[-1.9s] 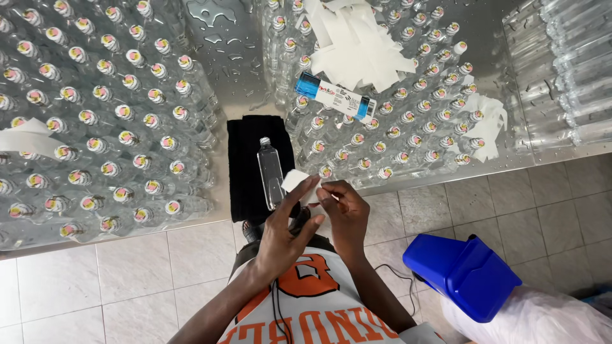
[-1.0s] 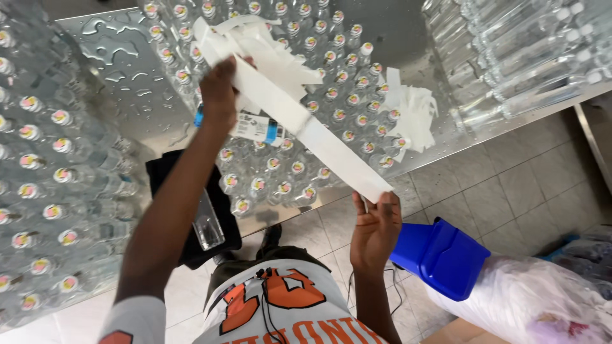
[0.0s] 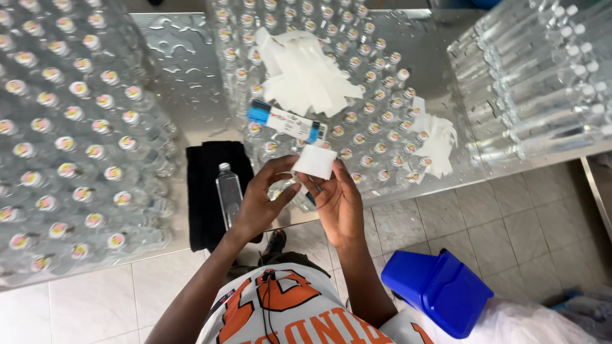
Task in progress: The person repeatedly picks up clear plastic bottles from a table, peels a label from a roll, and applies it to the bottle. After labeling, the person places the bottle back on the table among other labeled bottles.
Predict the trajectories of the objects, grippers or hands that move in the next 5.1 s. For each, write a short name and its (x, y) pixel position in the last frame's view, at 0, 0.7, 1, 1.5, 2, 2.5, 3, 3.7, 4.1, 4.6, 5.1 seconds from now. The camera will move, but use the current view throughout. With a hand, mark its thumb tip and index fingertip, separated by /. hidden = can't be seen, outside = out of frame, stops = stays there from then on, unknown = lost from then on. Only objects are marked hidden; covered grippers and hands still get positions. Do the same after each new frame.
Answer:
blue and white label: (315, 161) (223, 215) (232, 224) (232, 220) (233, 220) (233, 220) (232, 220) (233, 221) (224, 222) stops
left hand: (299, 186)/(296, 157) (198, 219)/(184, 196) (210, 244)/(213, 240) (217, 226)/(218, 229) (218, 226)/(218, 229) (218, 225)/(218, 229) (219, 224)/(217, 229) (224, 223)/(223, 233) (218, 225)/(217, 229) (218, 225)/(217, 232) (223, 223)/(222, 229)
right hand: (339, 164)/(331, 155) (243, 210)/(248, 206) (247, 222)/(252, 224) (246, 219)/(249, 220) (246, 217)/(250, 220) (247, 218)/(251, 217) (246, 218)/(249, 217) (248, 219)/(249, 226) (245, 218)/(252, 207) (218, 228)/(235, 207) (222, 207)/(239, 204)

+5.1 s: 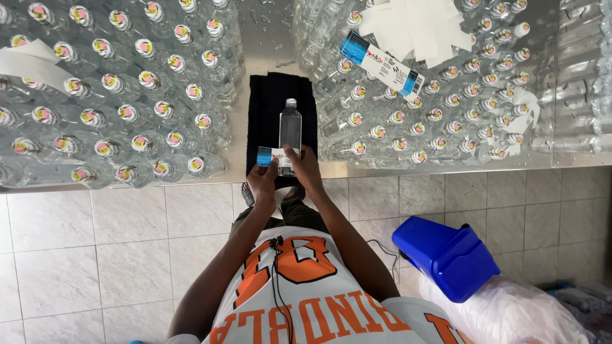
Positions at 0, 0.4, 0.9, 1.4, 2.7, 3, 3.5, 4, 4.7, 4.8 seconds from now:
clear plastic water bottle: (290, 136) (284, 134) (296, 145) (305, 185) (239, 98) (264, 64) outside (218, 14) hidden hidden
blue and white label: (277, 158) (272, 158) (270, 162) (279, 177) hidden hidden hidden hidden hidden hidden
left hand: (276, 161)/(273, 167) (269, 159)/(252, 153) (288, 176)/(264, 155) (289, 178)/(271, 157) (252, 181)/(244, 161) (263, 177)/(256, 157) (251, 191)/(249, 173) (266, 145)/(273, 136) (309, 11)/outside (308, 9)/outside
right hand: (284, 146)/(296, 145) (277, 140)/(288, 136) (284, 164)/(293, 138) (287, 202)/(297, 168) (228, 109)/(243, 83) (251, 74)/(272, 55) outside (253, 29)/(264, 15) (418, 161)/(417, 150) (426, 144)/(424, 133)

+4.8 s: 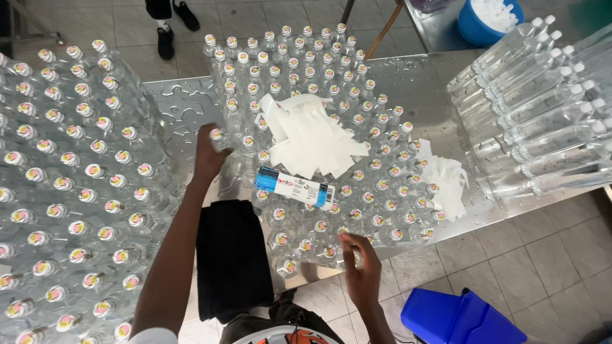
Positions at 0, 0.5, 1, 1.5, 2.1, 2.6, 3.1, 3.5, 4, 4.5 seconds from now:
clear plastic water bottle: (225, 158) (215, 223) (240, 255) stops
blue and white label: hidden (287, 180) (283, 192) (226, 287) (197, 332) (206, 325) (211, 323) (211, 316) (235, 289) (221, 323)
white backing paper strip: hidden hidden (273, 203) (203, 309) outside outside outside outside (211, 310) outside
left hand: (234, 148)/(217, 125) (216, 208)/(196, 205) (241, 228)/(223, 230) (195, 263)/(202, 251) (193, 309)/(185, 288) (211, 326)/(212, 313) (205, 319)/(211, 310) (200, 308)/(209, 303) (194, 319)/(207, 315) (206, 301)/(209, 291)
right hand: (347, 246)/(343, 236) (291, 195)/(292, 185) (299, 206)/(297, 201) (240, 288)/(243, 272) (218, 306)/(214, 307) (223, 313)/(219, 311) (216, 324)/(214, 322) (222, 315)/(219, 314) (277, 274)/(278, 272) (226, 295)/(222, 290)

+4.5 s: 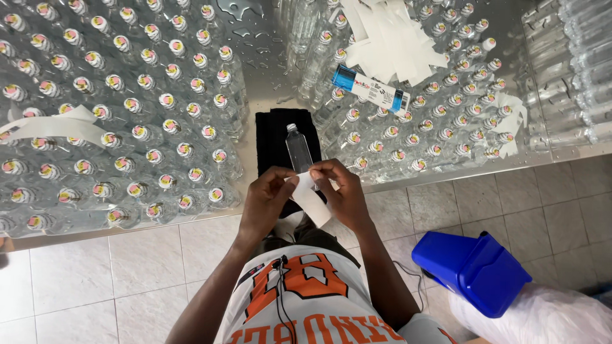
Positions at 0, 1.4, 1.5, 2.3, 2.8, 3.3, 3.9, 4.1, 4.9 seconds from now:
clear plastic water bottle: (299, 155) (299, 155) (299, 155) (307, 158) (290, 158) (284, 157) stops
blue and white label: (310, 198) (335, 177) (330, 160) (305, 144) (302, 186) (283, 199) (290, 185) (291, 183) (287, 181)
white backing paper strip: (310, 198) (368, 167) (392, 143) (405, 22) hidden hidden hidden hidden hidden
left hand: (296, 178)/(297, 172) (319, 178)/(322, 169) (303, 169)/(305, 162) (299, 188)/(306, 185) (275, 218)/(282, 207) (273, 212)/(268, 197) (259, 197)/(252, 188) (275, 201)/(271, 191) (267, 182)/(268, 184)
right hand: (315, 175)/(311, 170) (360, 156)/(356, 153) (405, 130)/(397, 135) (316, 192)/(316, 171) (288, 186)/(288, 178) (301, 208)/(300, 197) (305, 176)/(307, 179) (305, 180)/(309, 182) (310, 177)/(308, 182)

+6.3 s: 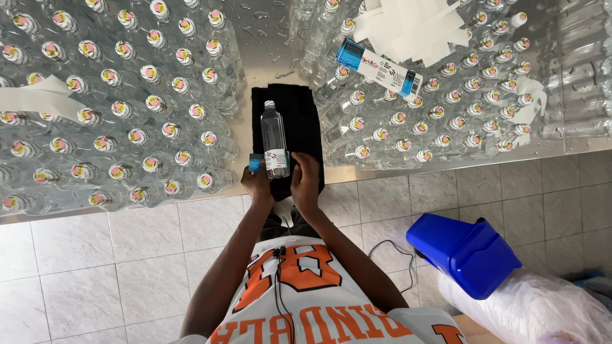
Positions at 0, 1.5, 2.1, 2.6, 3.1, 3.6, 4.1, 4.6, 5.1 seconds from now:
clear plastic water bottle: (274, 140) (298, 145) (299, 82) outside outside outside hidden hidden hidden
blue and white label: (272, 160) (290, 162) (285, 101) (248, 6) hidden hidden hidden hidden hidden
clear bottle with blue label: hidden hidden hidden hidden outside (55, 47) (273, 120) (365, 139) (358, 129)
left hand: (264, 159)/(261, 164) (304, 171)/(273, 145) (298, 125)/(269, 94) (87, 95)/(38, 68) outside (14, 67)/(104, 36) (251, 119)/(297, 109) (369, 162)/(373, 131) (348, 139)/(336, 118)
right hand: (297, 165)/(293, 150) (291, 177)/(292, 149) (293, 110)/(307, 78) outside outside outside (267, 55)/(221, 67) (392, 90)/(325, 79) (372, 98)/(352, 77)

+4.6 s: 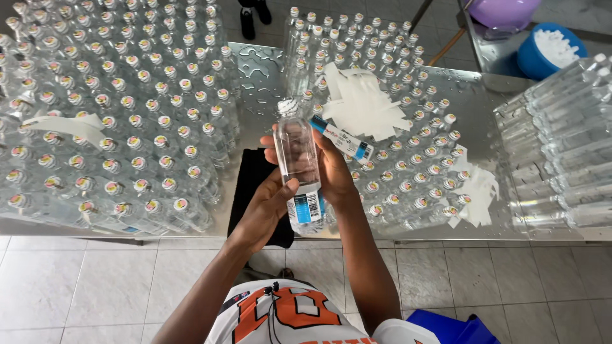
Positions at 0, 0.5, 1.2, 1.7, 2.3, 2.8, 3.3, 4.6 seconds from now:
clear bottle with blue label: (299, 167) (307, 169) (259, 145) (247, 124) (423, 149) (526, 224) (532, 214) (517, 173)
left hand: (296, 178)/(309, 165) (293, 172)/(290, 161) (271, 194)/(257, 172) (257, 178)/(234, 161) (272, 211)/(266, 192) (279, 181)/(276, 167) (278, 107)/(288, 87) (268, 163)/(254, 166)
right hand: (315, 132)/(276, 126) (314, 147)/(306, 136) (293, 116)/(260, 118) (263, 120)/(270, 111) (444, 151)/(487, 142) (543, 211)/(565, 225) (540, 211)/(573, 222) (328, 149)/(328, 142)

